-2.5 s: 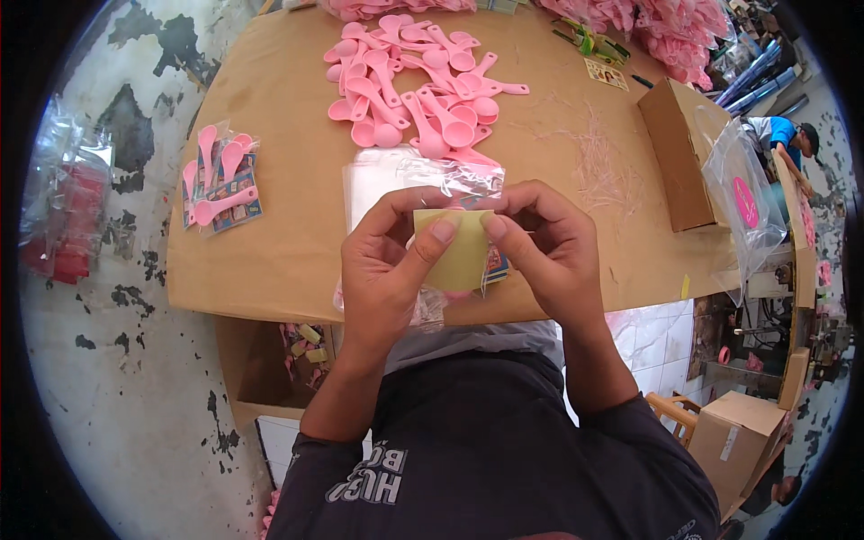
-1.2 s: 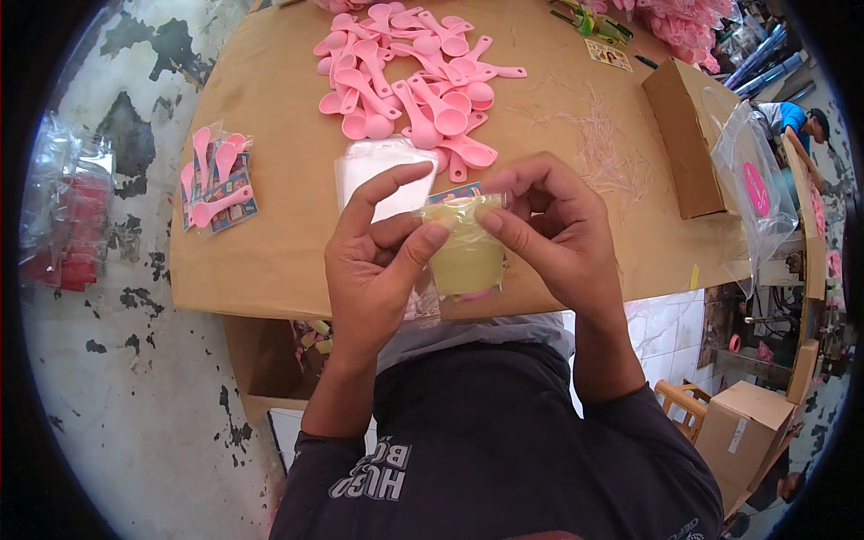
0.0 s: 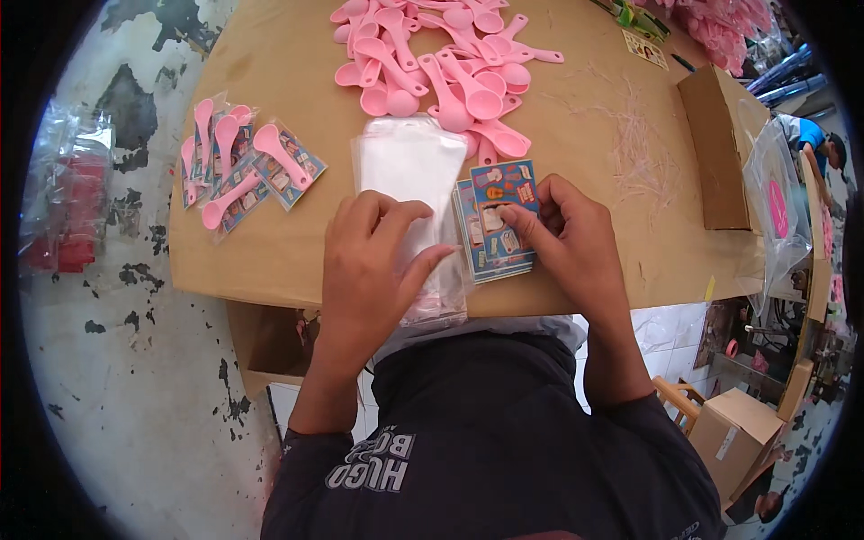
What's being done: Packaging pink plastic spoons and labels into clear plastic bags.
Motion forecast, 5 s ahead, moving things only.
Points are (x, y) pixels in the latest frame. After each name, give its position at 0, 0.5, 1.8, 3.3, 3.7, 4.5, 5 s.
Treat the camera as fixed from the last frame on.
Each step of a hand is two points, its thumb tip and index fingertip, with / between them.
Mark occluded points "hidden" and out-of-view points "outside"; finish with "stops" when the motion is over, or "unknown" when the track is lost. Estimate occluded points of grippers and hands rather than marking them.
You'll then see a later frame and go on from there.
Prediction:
blue printed label card: (506, 207) (490, 214) (538, 192) (481, 231) (517, 186) (518, 201) (520, 211)
clear plastic bag: (409, 202) (417, 210) (378, 193) (385, 177) (369, 177) (397, 185) (418, 189)
left hand: (439, 244)/(420, 215) (448, 249)/(440, 211) (408, 194)/(416, 159) (424, 172)/(409, 141) (411, 169)/(404, 140) (437, 181)/(425, 152) (445, 175)/(427, 146)
right hand: (505, 213)/(532, 213) (493, 218)/(509, 209) (550, 207)/(542, 194) (495, 231)/(492, 213) (538, 194)/(553, 146) (485, 231)/(504, 224) (501, 236)/(513, 226)

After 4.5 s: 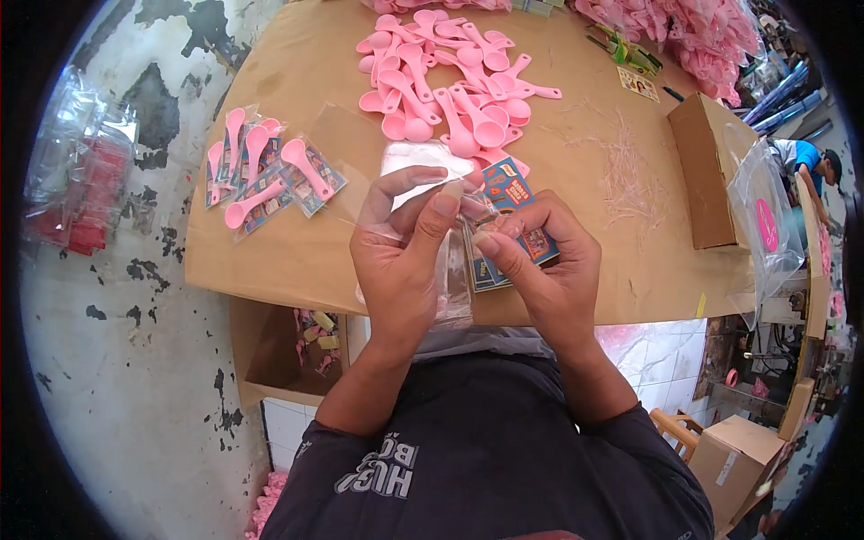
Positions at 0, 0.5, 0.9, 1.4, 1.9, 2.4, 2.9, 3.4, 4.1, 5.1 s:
blue printed label card: (514, 213) (516, 222) (533, 188) (490, 250) (506, 241) (514, 222) (494, 245) (495, 240) (472, 208) (459, 211)
clear plastic bag: (412, 196) (429, 199) (409, 189) (393, 189) (403, 197) (428, 182) (412, 182) (438, 197) (479, 218) (471, 223)
left hand: (446, 192)/(437, 169) (453, 186)/(439, 163) (425, 170)/(411, 150) (409, 168)/(394, 150) (431, 175)/(410, 150) (441, 174)/(436, 145) (445, 180)/(441, 152) (475, 195)/(465, 164) (495, 207)/(489, 179) (493, 201)/(477, 132)
right hand: (486, 238)/(502, 234) (499, 242)/(510, 235) (527, 231)/(524, 200) (511, 277)/(525, 186) (518, 264)/(519, 229) (530, 246)/(528, 215) (519, 262)/(509, 227) (515, 254)/(515, 225) (517, 235)/(517, 224) (490, 241)/(527, 243)

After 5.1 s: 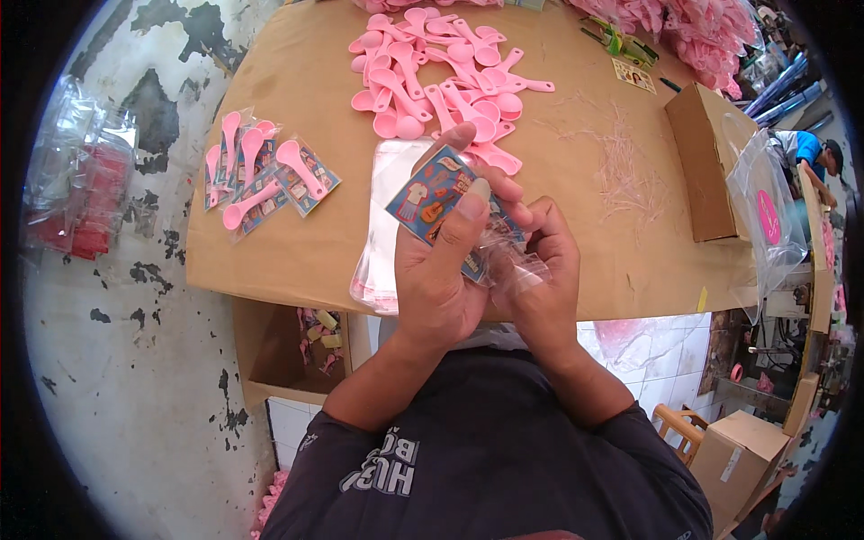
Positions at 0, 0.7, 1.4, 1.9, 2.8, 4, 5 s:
blue printed label card: (445, 207) (382, 212) (308, 240) (280, 239) (391, 218) (480, 219) (480, 277)
clear plastic bag: (459, 219) (393, 224) (319, 245) (297, 243) (412, 229) (540, 212) (487, 257)
pink plastic spoon: (501, 70) (501, 70) (501, 70) (506, 71) (410, 220) (525, 202) (496, 241)
left hand: (478, 195)/(463, 127) (358, 162)/(378, 143) (265, 207)/(282, 181) (244, 212)/(258, 184) (350, 174)/(384, 141) (394, 165)/(442, 140) (489, 244)/(477, 172)
right hand: (480, 236)/(518, 238) (491, 301)/(469, 270) (485, 73)/(496, 60) (562, 75)/(564, 73) (477, 260)/(492, 225) (510, 239)/(504, 199) (515, 182)/(513, 158)

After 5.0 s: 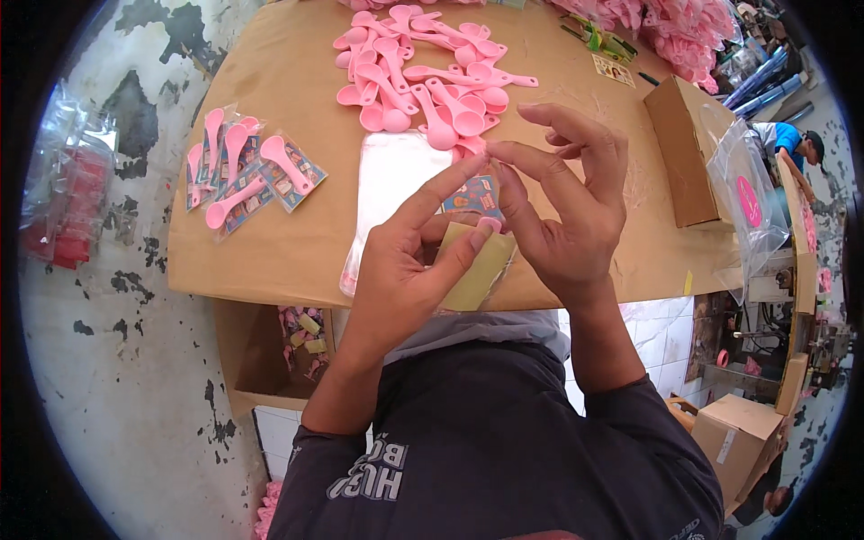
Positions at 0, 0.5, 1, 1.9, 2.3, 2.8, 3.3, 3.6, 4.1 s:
blue printed label card: (474, 265) (482, 263) (470, 233) (482, 241) (481, 234) (495, 215) (494, 217) (490, 222) (332, 153)
clear plastic bag: (481, 243) (495, 237) (472, 224) (483, 236) (481, 228) (497, 210) (497, 211) (492, 217) (328, 151)
pink plastic spoon: (489, 227) (498, 223) (476, 190) (483, 195) (477, 180) (499, 165) (494, 168) (491, 172) (303, 132)
left hand: (482, 230)/(467, 160) (497, 227)/(491, 172) (469, 190)/(468, 163) (439, 200)/(444, 197) (456, 184)/(427, 136) (478, 215)/(462, 160) (472, 216)/(468, 185) (465, 226)/(465, 209) (320, 183)/(301, 176)
right hand: (507, 168)/(506, 144) (608, 126)/(614, 117) (522, 184)/(508, 166) (533, 191)/(521, 197) (513, 185)/(522, 132) (505, 198)/(517, 148) (521, 210)/(537, 191) (529, 208)/(540, 197) (607, 165)/(610, 166)

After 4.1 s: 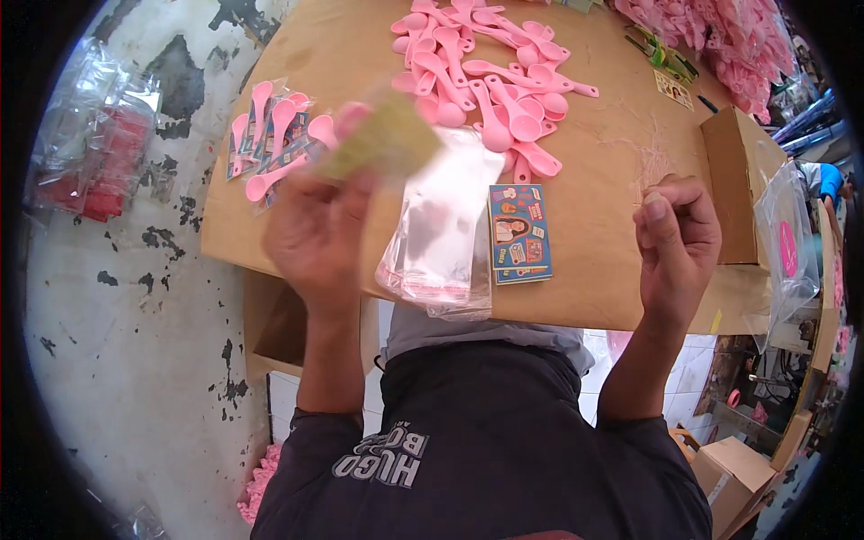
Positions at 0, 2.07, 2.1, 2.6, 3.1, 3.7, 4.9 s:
blue printed label card: (382, 142) (354, 120) stops
clear plastic bag: (378, 139) (348, 122) stops
blue printed label card: (520, 231) (565, 216) (570, 216) (489, 214) (501, 200) (482, 216) (466, 204)
clear plastic bag: (439, 216) (414, 205) (409, 202) (420, 200) (359, 184) (416, 198) (451, 204)
left hand: (367, 173)/(347, 164) (391, 193)/(396, 200) (394, 196)/(400, 203) (422, 208)/(419, 215) (360, 188)/(360, 169) (408, 188)/(410, 162) (430, 188)/(384, 115)
right hand: (659, 195)/(662, 195) (574, 218)/(569, 223) (578, 217)/(573, 222) (512, 203)/(512, 206) (539, 189)/(536, 187) (517, 206)/(514, 197) (493, 205)/(488, 200)

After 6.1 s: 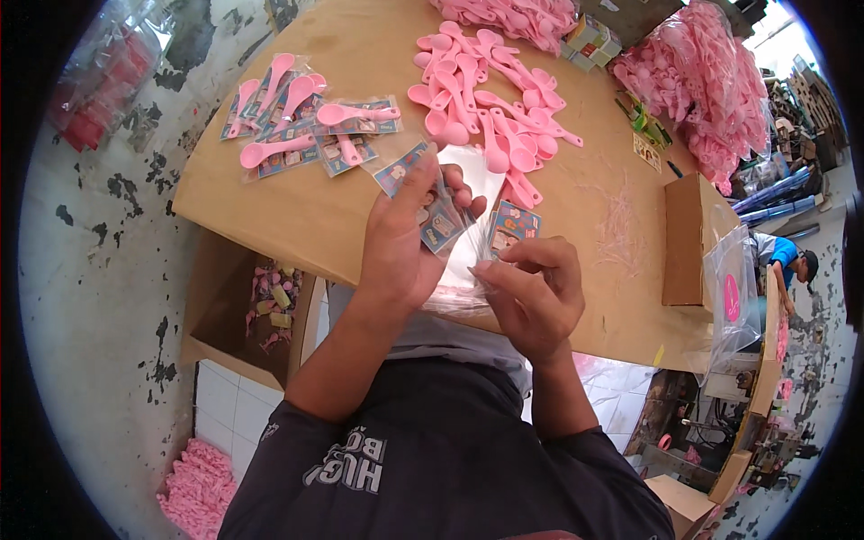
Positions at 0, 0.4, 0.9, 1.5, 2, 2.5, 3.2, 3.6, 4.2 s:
blue printed label card: (421, 197) (384, 200) (379, 204) (375, 192) (440, 217) (430, 215) (484, 256) (482, 278) (484, 284)
clear plastic bag: (432, 209) (393, 210) (387, 215) (377, 196) (444, 221) (435, 225) (485, 243) (495, 253) (494, 267)
pink plastic spoon: (559, 131) (559, 131) (551, 127) (456, 251) (429, 197) (420, 194) (471, 303) (453, 327) hidden
left hand: (424, 153)/(445, 138) (369, 151)/(396, 134) (360, 156)/(388, 140) (325, 154)/(367, 120) (422, 169)/(458, 154) (423, 163)/(460, 146) (494, 234)/(500, 188) (498, 250)/(496, 178) (495, 269)/(502, 189)
right hand: (489, 269)/(490, 261) (580, 163)/(578, 151) (573, 140)/(575, 130) (486, 284)/(486, 263) (471, 250)/(494, 226) (522, 253)/(531, 227) (502, 241)/(533, 180) (533, 214)/(548, 191) (547, 200)/(561, 184)

